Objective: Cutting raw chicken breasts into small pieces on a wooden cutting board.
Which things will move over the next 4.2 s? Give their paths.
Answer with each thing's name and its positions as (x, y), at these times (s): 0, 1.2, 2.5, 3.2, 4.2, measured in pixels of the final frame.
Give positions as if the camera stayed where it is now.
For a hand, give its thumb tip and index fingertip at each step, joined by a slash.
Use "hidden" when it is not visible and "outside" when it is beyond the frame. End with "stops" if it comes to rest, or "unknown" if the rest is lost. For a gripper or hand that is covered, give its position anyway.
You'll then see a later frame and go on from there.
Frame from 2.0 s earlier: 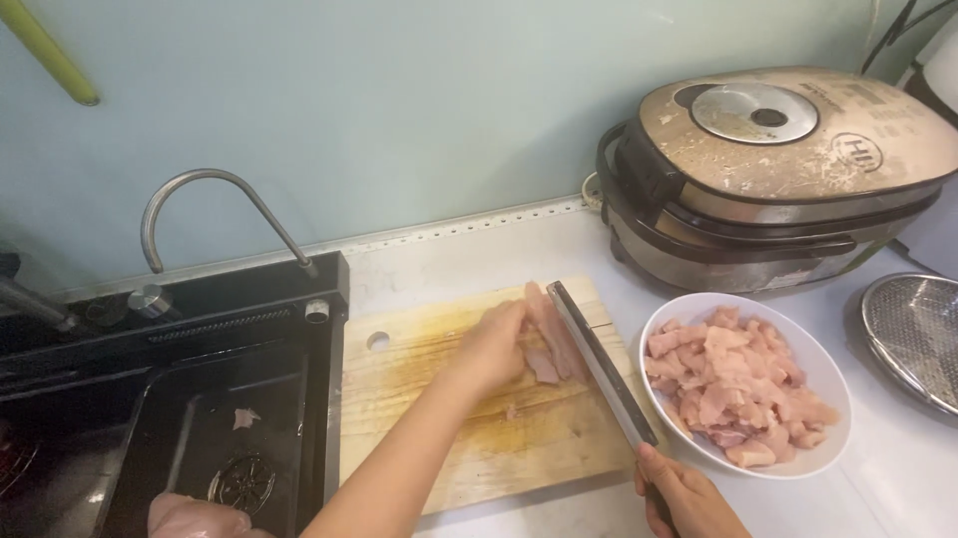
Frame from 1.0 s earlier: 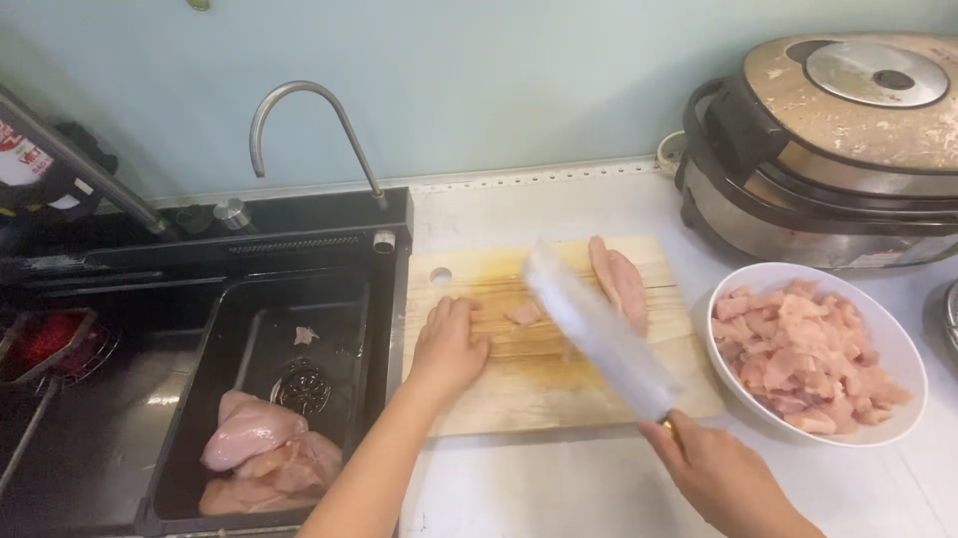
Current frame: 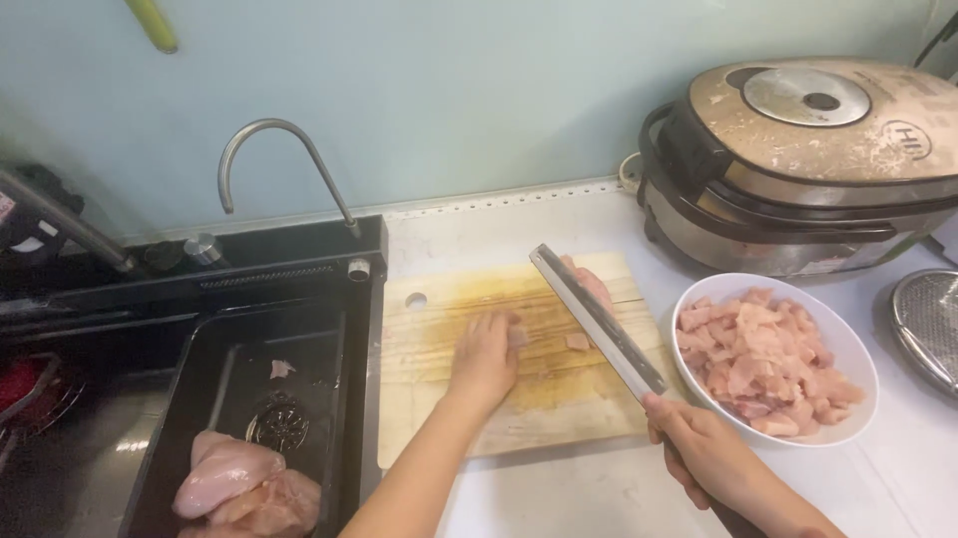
steel cleaver: (597, 324) (637, 333) (597, 355) (603, 346) (635, 329)
thin raw chicken strip: (572, 267) (572, 267) (572, 267) (572, 267) (574, 290)
small raw chicken piece: (578, 342) (557, 324) (521, 336) (594, 307) hidden
left hand: (505, 347)/(511, 321) (554, 335)/(560, 312) (475, 328)/(475, 302) (607, 319)/(608, 298) (549, 282)/(543, 273)
right hand: (651, 400)/(656, 448) (683, 412)/(681, 460) (646, 450)/(661, 467) (635, 410)/(636, 442) (670, 413)/(664, 416)

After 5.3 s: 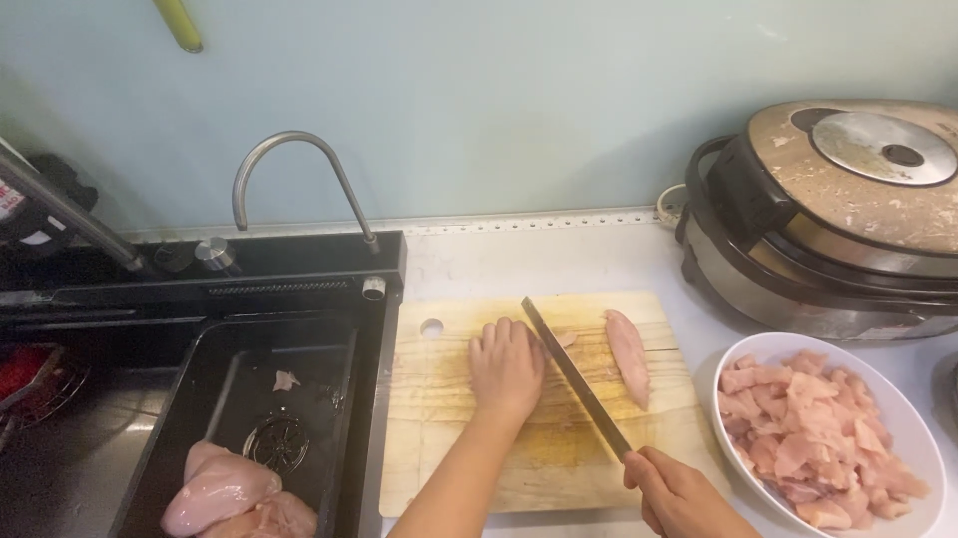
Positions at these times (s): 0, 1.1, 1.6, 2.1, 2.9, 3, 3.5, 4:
steel cleaver: (576, 378) (567, 370) (563, 374) (517, 338) (507, 349) (499, 341) (518, 390) (487, 357)
thin raw chicken strip: (558, 341) (538, 353) (526, 359) (515, 359) (501, 372) (499, 374) (489, 383) hidden
left hand: (536, 343)/(527, 343) (516, 355)/(511, 353) (517, 353)/(509, 351) (513, 359)/(506, 349) (504, 365)/(495, 355) (503, 365)/(493, 358) (478, 373)/(472, 370) (490, 381)/(481, 366)
right hand: (631, 456)/(631, 488) (622, 444)/(623, 474) (624, 449)/(626, 480) (568, 405)/(570, 438) (553, 416)/(556, 448) (546, 405)/(550, 438) (583, 464)/(582, 499) (536, 425)/(541, 458)

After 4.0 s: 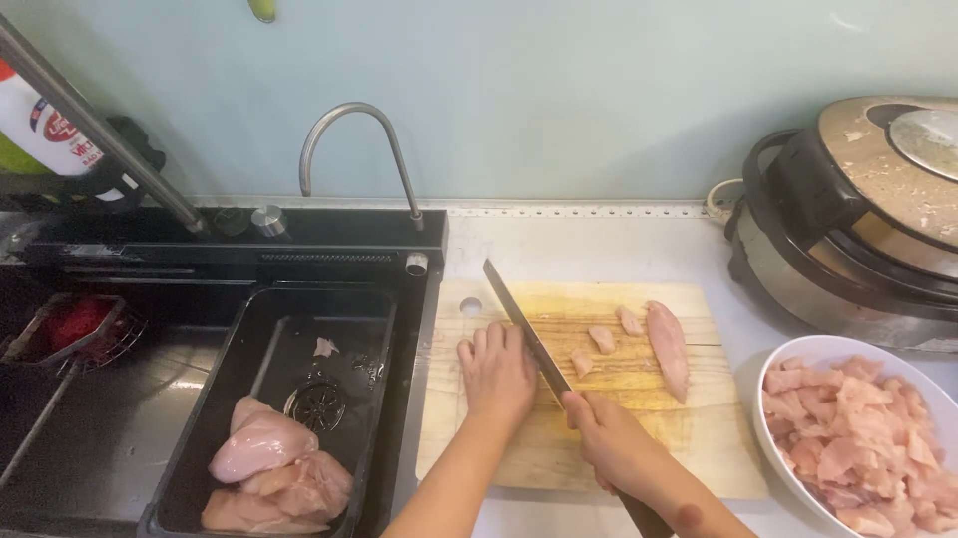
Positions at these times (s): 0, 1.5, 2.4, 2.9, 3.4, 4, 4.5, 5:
steel cleaver: (527, 330) (650, 341) (605, 430) (635, 394) (631, 442) (661, 370) (694, 373) (678, 379)
small raw chicken piece: hidden (546, 369) (546, 369) (546, 369) (546, 369) (577, 393) hidden hidden
left hand: (527, 355)/(520, 340) (547, 399)/(515, 345) (524, 295)/(518, 271) (497, 373)/(493, 352) (513, 379)/(511, 354) (584, 390)/(590, 362) (658, 314)/(672, 294) (589, 355)/(602, 331)
right hand: (573, 399)/(575, 432) (714, 471)/(709, 494) (682, 530)/(698, 536) (702, 510)/outside (695, 532)/outside (717, 468)/(700, 514) (738, 468)/(718, 519) (732, 475)/(716, 527)

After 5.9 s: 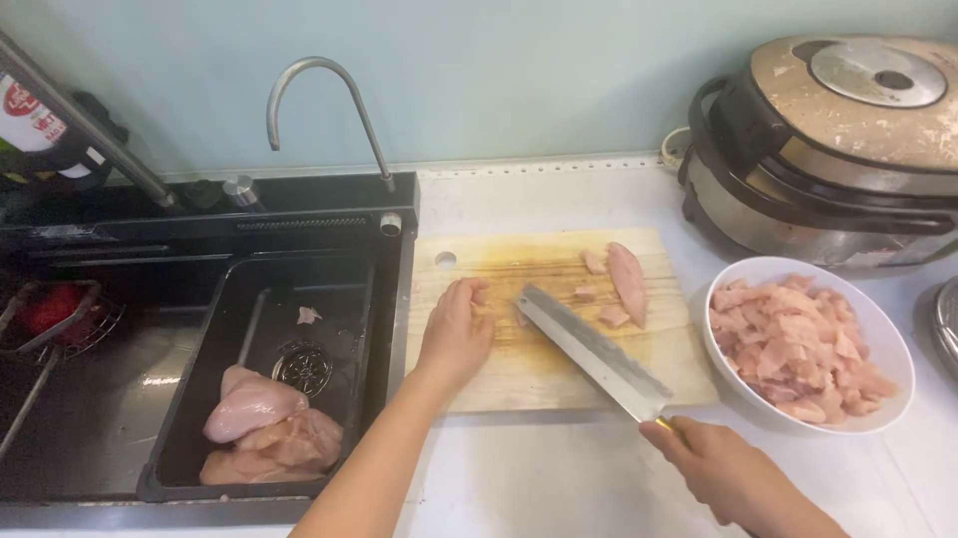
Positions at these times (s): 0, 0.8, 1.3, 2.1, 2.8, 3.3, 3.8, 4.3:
steel cleaver: (594, 353) (623, 305) (642, 299) (628, 297) (660, 308) (655, 310) (605, 318) (620, 345)
small raw chicken piece: (522, 315) (522, 315) (541, 314) (791, 297) hidden hidden hidden hidden
small raw chicken piece: (585, 293) (585, 293) (585, 293) (585, 293) (590, 288) (581, 294) (531, 298) (531, 298)
left hand: (489, 316)/(485, 285) (483, 299)/(484, 275) (536, 314)/(538, 297) (789, 312)/(776, 287) (579, 292)/(577, 281) (581, 298)/(583, 294) (488, 286)/(488, 277) (486, 301)/(488, 292)
right hand: (653, 427)/(662, 446) (663, 419)/(674, 431) (688, 382)/(689, 430) (682, 400)/(679, 440) (705, 397)/(701, 438) (698, 395)/(698, 442) (659, 416)/(677, 435) (676, 411)/(691, 442)

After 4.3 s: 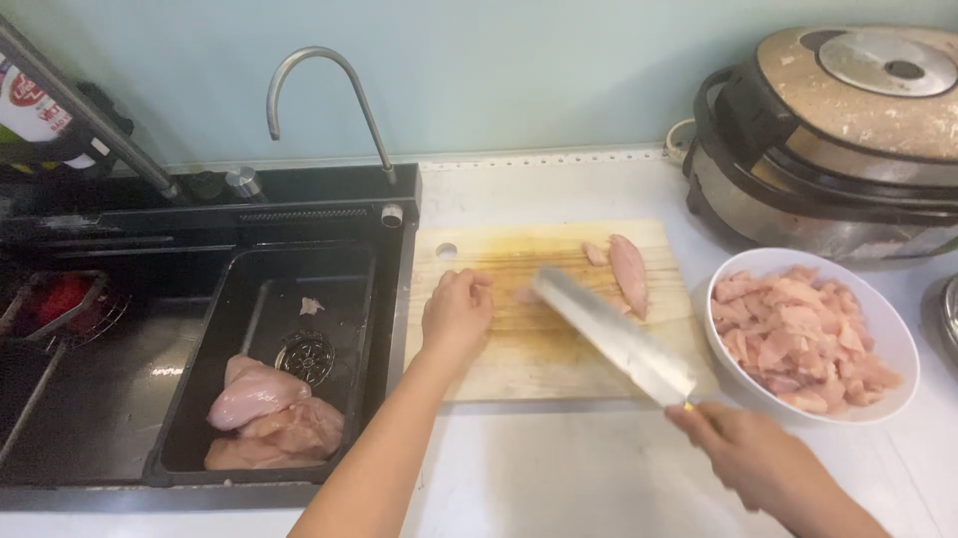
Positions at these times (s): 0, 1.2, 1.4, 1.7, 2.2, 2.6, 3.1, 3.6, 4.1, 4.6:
steel cleaver: (615, 336) (634, 301) (611, 281) (663, 302) (667, 300) (667, 292) (616, 309) (610, 333) (620, 346) (640, 296)
small raw chicken piece: (525, 294) (587, 290) (809, 298) hidden hidden hidden hidden hidden hidden hidden
small raw chicken piece: (618, 306) (618, 306) (618, 306) (618, 306) (618, 306) (617, 308) (543, 292) stops
left hand: (482, 293)/(484, 285) (599, 291)/(599, 268) (783, 299)/(791, 252) (616, 250)/(631, 231) (608, 303)/(618, 277) (611, 317)/(618, 290) (515, 308)/(499, 267) (497, 310)/(486, 275) (502, 307)/(493, 275) (500, 295)/(497, 270)
right hand: (670, 401)/(685, 432) (675, 376)/(673, 421) (669, 382)/(663, 420) (702, 386)/(696, 430) (710, 384)/(703, 430) (707, 371)/(700, 418) (667, 418)/(687, 435) (665, 402)/(682, 436) (673, 417)/(684, 438) (680, 406)/(689, 421)

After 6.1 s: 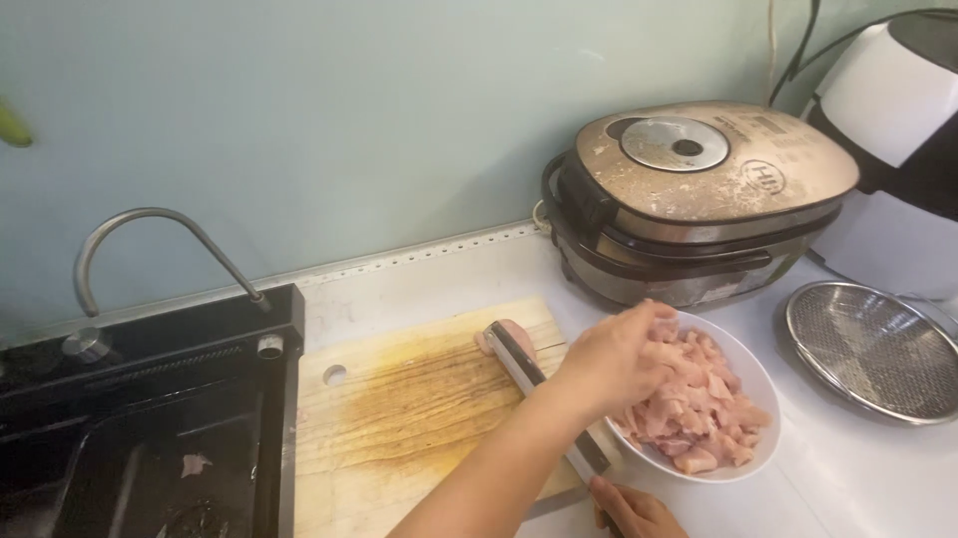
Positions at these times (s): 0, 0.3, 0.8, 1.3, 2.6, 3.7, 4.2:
steel cleaver: (539, 392) (566, 389) (558, 384) (517, 365) (529, 387) (557, 366) (564, 366)
small raw chicken piece: (484, 342) (483, 339) (447, 364) (431, 386) (454, 386) hidden hidden
left hand: (647, 363)/(649, 316) (472, 326)/(478, 307) (447, 374)/(445, 352) (380, 426)/(362, 388) (465, 406)/(463, 385) (474, 318)/(490, 292) (483, 348)/(486, 337)
right hand: (599, 479)/(606, 523) (619, 472)/(617, 503) (606, 478)/(619, 501) (564, 476)/(591, 500) (576, 462)/(591, 510) (590, 471)/(589, 485) (597, 470)/(597, 483)

